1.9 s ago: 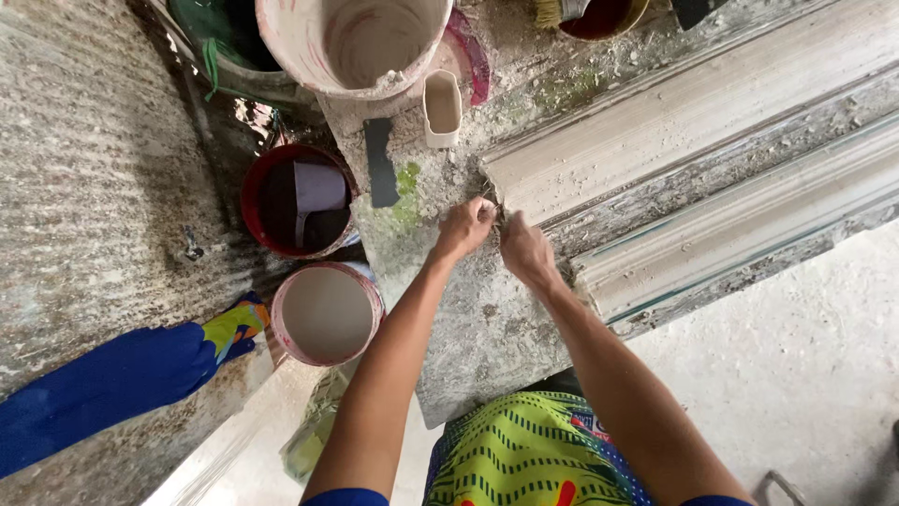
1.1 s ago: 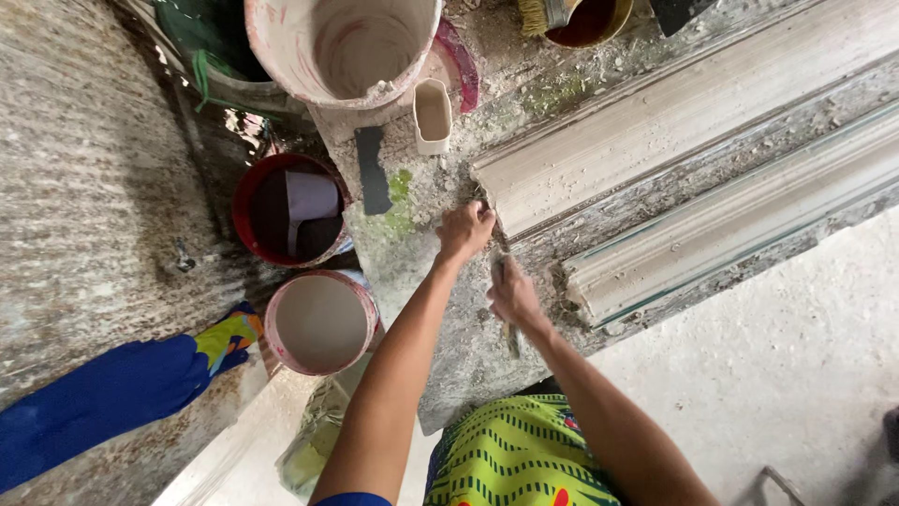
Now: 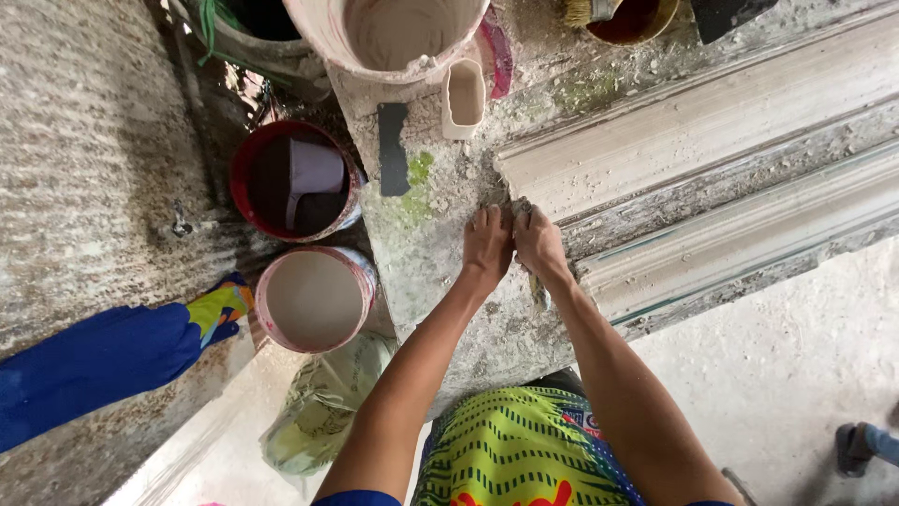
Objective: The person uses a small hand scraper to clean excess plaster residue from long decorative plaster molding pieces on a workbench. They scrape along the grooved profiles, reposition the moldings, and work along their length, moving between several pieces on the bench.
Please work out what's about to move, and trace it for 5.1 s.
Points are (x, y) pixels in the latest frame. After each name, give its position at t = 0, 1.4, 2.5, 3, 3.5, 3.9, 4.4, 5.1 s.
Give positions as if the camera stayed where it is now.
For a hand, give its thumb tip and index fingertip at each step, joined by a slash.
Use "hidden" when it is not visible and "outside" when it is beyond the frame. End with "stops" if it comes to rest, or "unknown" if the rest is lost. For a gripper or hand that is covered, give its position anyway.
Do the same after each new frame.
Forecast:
small metal hand scraper: (531, 256) (512, 216) (513, 205) (516, 227) (517, 214) (520, 256) (522, 306) (474, 172)
left hand: (510, 237)/(507, 206) (505, 183)/(499, 169) (506, 206)/(508, 203) (510, 212)/(510, 210) (520, 217)/(517, 228) (514, 210)/(508, 219) (511, 195)/(503, 202) (508, 177)/(499, 180)
right hand: (518, 204)/(518, 219) (502, 186)/(512, 200) (515, 191)/(517, 199) (496, 193)/(503, 193) (491, 210)/(502, 207) (491, 183)/(502, 168) (516, 323)/(526, 293) (472, 201)/(480, 199)

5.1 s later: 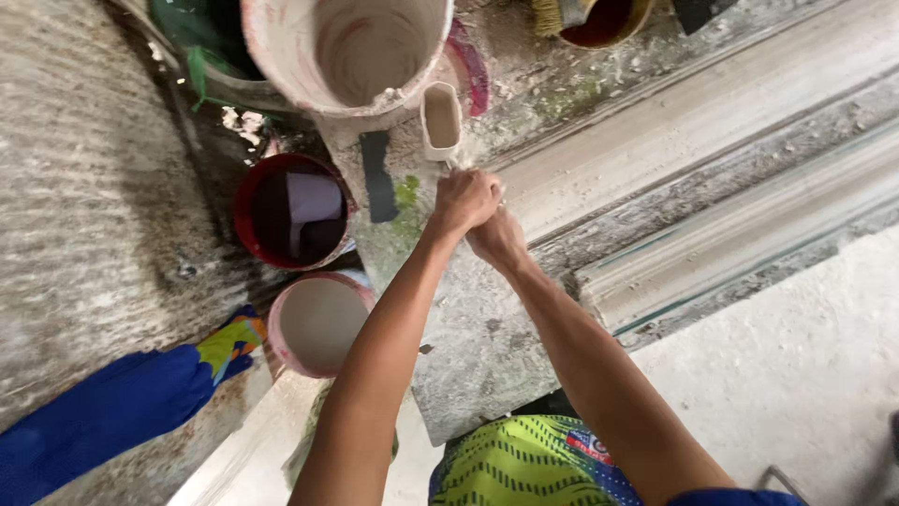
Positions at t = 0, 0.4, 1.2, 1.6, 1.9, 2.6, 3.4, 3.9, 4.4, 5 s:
small metal hand scraper: (464, 186) (468, 211) (439, 231) (437, 251) (494, 300) (460, 319) (385, 277) (397, 292) (355, 234) (481, 304)
left hand: (499, 187)/(492, 190) (426, 207)/(422, 204) (384, 264)/(378, 256) (383, 285)/(374, 275) (377, 300)/(372, 292) (384, 299)/(379, 290) (354, 308)/(348, 299) (360, 311)/(356, 307) (348, 323)/(344, 315) (355, 323)/(347, 320)
right hand: (464, 215)/(473, 211) (461, 223)/(464, 202) (434, 234)/(429, 212) (429, 255)/(427, 217) (478, 293)/(485, 252) (452, 320)/(437, 279) (396, 282)/(408, 295) (411, 312)/(401, 287) (345, 271)/(358, 263) (490, 322)/(491, 329)

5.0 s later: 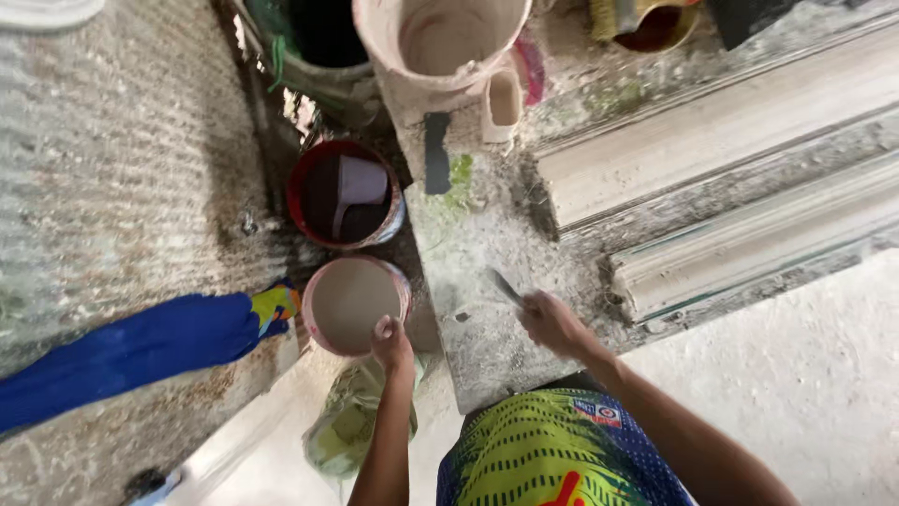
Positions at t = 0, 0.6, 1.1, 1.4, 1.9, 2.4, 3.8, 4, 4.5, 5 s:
small metal hand scraper: (513, 294) (571, 280) (641, 202) (535, 229) (596, 195) (616, 187) (613, 200) (760, 154) (627, 222) (719, 206)
left hand: (392, 302)/(383, 300) (411, 296)/(376, 284) (480, 334)/(455, 331) (531, 310)/(502, 304) (503, 358)/(471, 359) (502, 359)/(472, 355) (491, 357)/(462, 351) (498, 357)/(472, 354) (472, 313)/(449, 301) (434, 337)/(416, 322)
right hand: (521, 310)/(521, 319) (562, 286)/(560, 271) (640, 208)/(626, 193) (556, 216)/(533, 228) (595, 206)/(572, 208) (625, 189)/(617, 189) (634, 192)/(593, 194) (737, 162)/(731, 154) (618, 202)/(623, 202) (738, 169)/(719, 173)

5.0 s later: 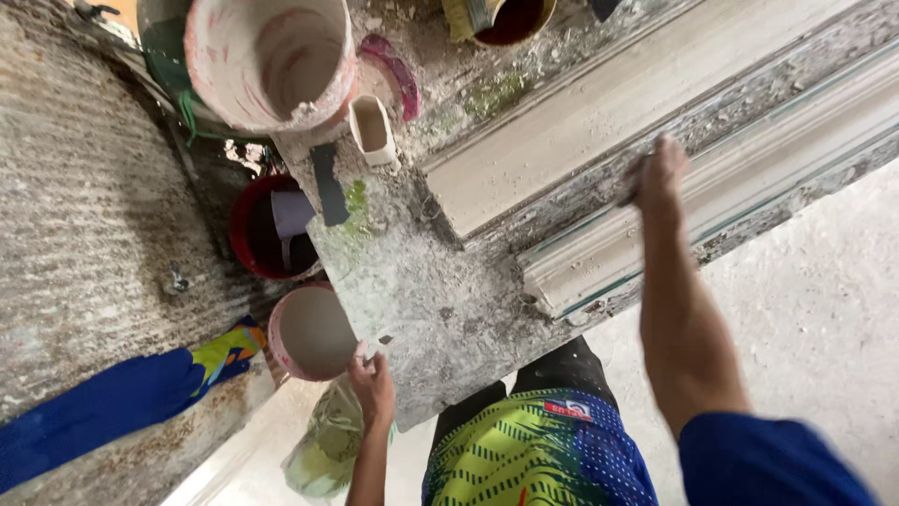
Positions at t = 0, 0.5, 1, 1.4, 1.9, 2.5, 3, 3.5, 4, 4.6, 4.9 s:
small metal hand scraper: (643, 174) (480, 235) (726, 90) outside outside outside outside outside outside outside outside
left hand: (379, 351)/(363, 339) (395, 302)/(381, 287) (482, 228)/(464, 213) (654, 171)/(621, 159) (824, 97)/(780, 89) outside outside outside outside outside outside
right hand: (652, 133)/(639, 139) (499, 199)/(500, 203) (754, 36)/(738, 49) outside outside outside outside outside outside outside outside

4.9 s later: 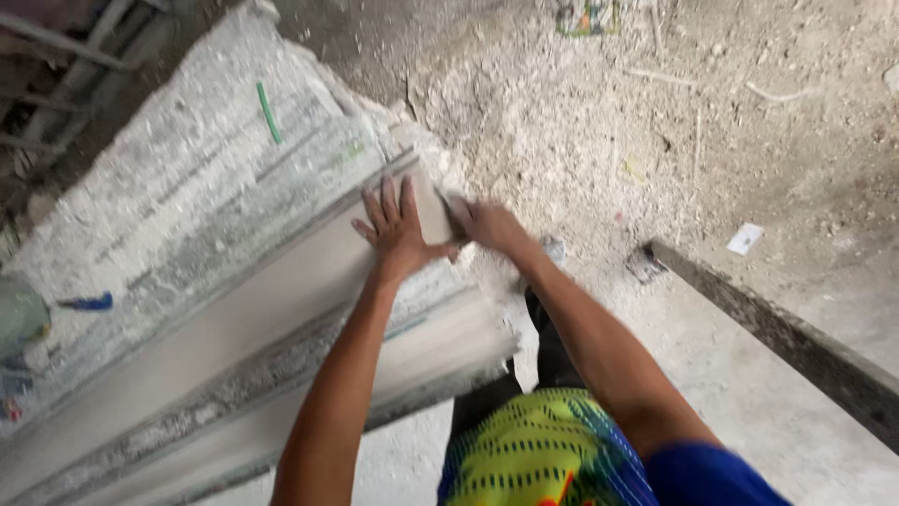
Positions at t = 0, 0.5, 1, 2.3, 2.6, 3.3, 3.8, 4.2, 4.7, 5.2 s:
small metal hand scraper: (458, 209) (540, 208) (445, 220) (385, 197) (415, 193) (468, 145) (553, 110) (442, 168) (467, 131) (322, 222)
left hand: (456, 253)/(404, 178) (384, 190)/(344, 168) (390, 194)/(350, 172) (300, 257)/(273, 240) (300, 256)/(279, 239) (301, 260)/(280, 244) (301, 260)/(280, 245) (283, 262)/(259, 248) (229, 280)/(198, 285) (216, 294)/(205, 306)
right hand: (456, 200)/(456, 195) (541, 242)/(540, 223) (463, 224)/(466, 219) (376, 141)/(407, 152) (419, 129)/(450, 137) (460, 112)/(468, 114) (532, 90)/(533, 75) (444, 183)/(441, 166) (477, 137)/(469, 126) (330, 227)/(341, 219)

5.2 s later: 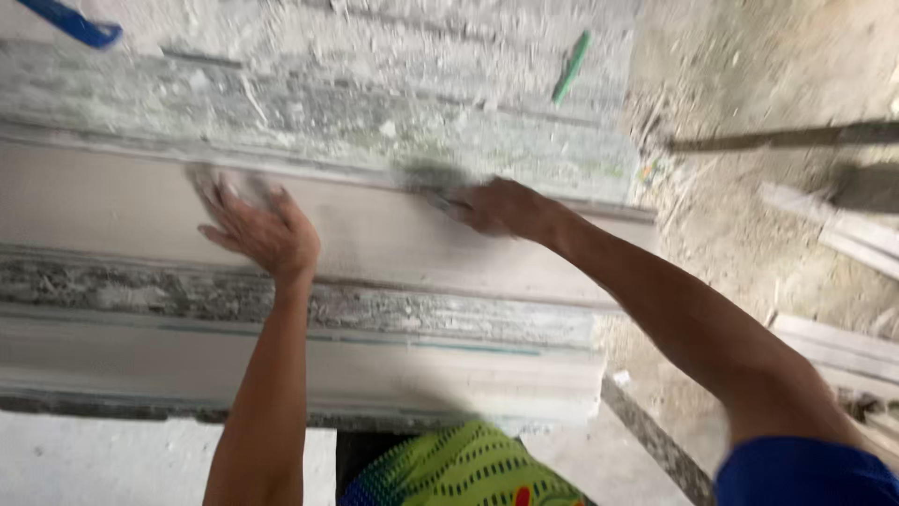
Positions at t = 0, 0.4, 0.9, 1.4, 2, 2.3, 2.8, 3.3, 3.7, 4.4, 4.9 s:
small metal hand scraper: (449, 202) (418, 196) (595, 212) (309, 165) (104, 133) (294, 152) (13, 120) (218, 149) outside outside outside
left hand: (274, 183)/(226, 178) (282, 186)/(244, 176) (154, 178)/(104, 201) (175, 175)/(121, 192) (245, 189)/(193, 196) outside outside outside outside outside outside
right hand: (463, 216)/(466, 213) (417, 205)/(394, 189) (578, 218)/(573, 198) (311, 180)/(314, 169) (90, 144)/(134, 148) (282, 166)/(299, 148) (16, 137)/(45, 130) (191, 162)/(227, 145) outside outside outside

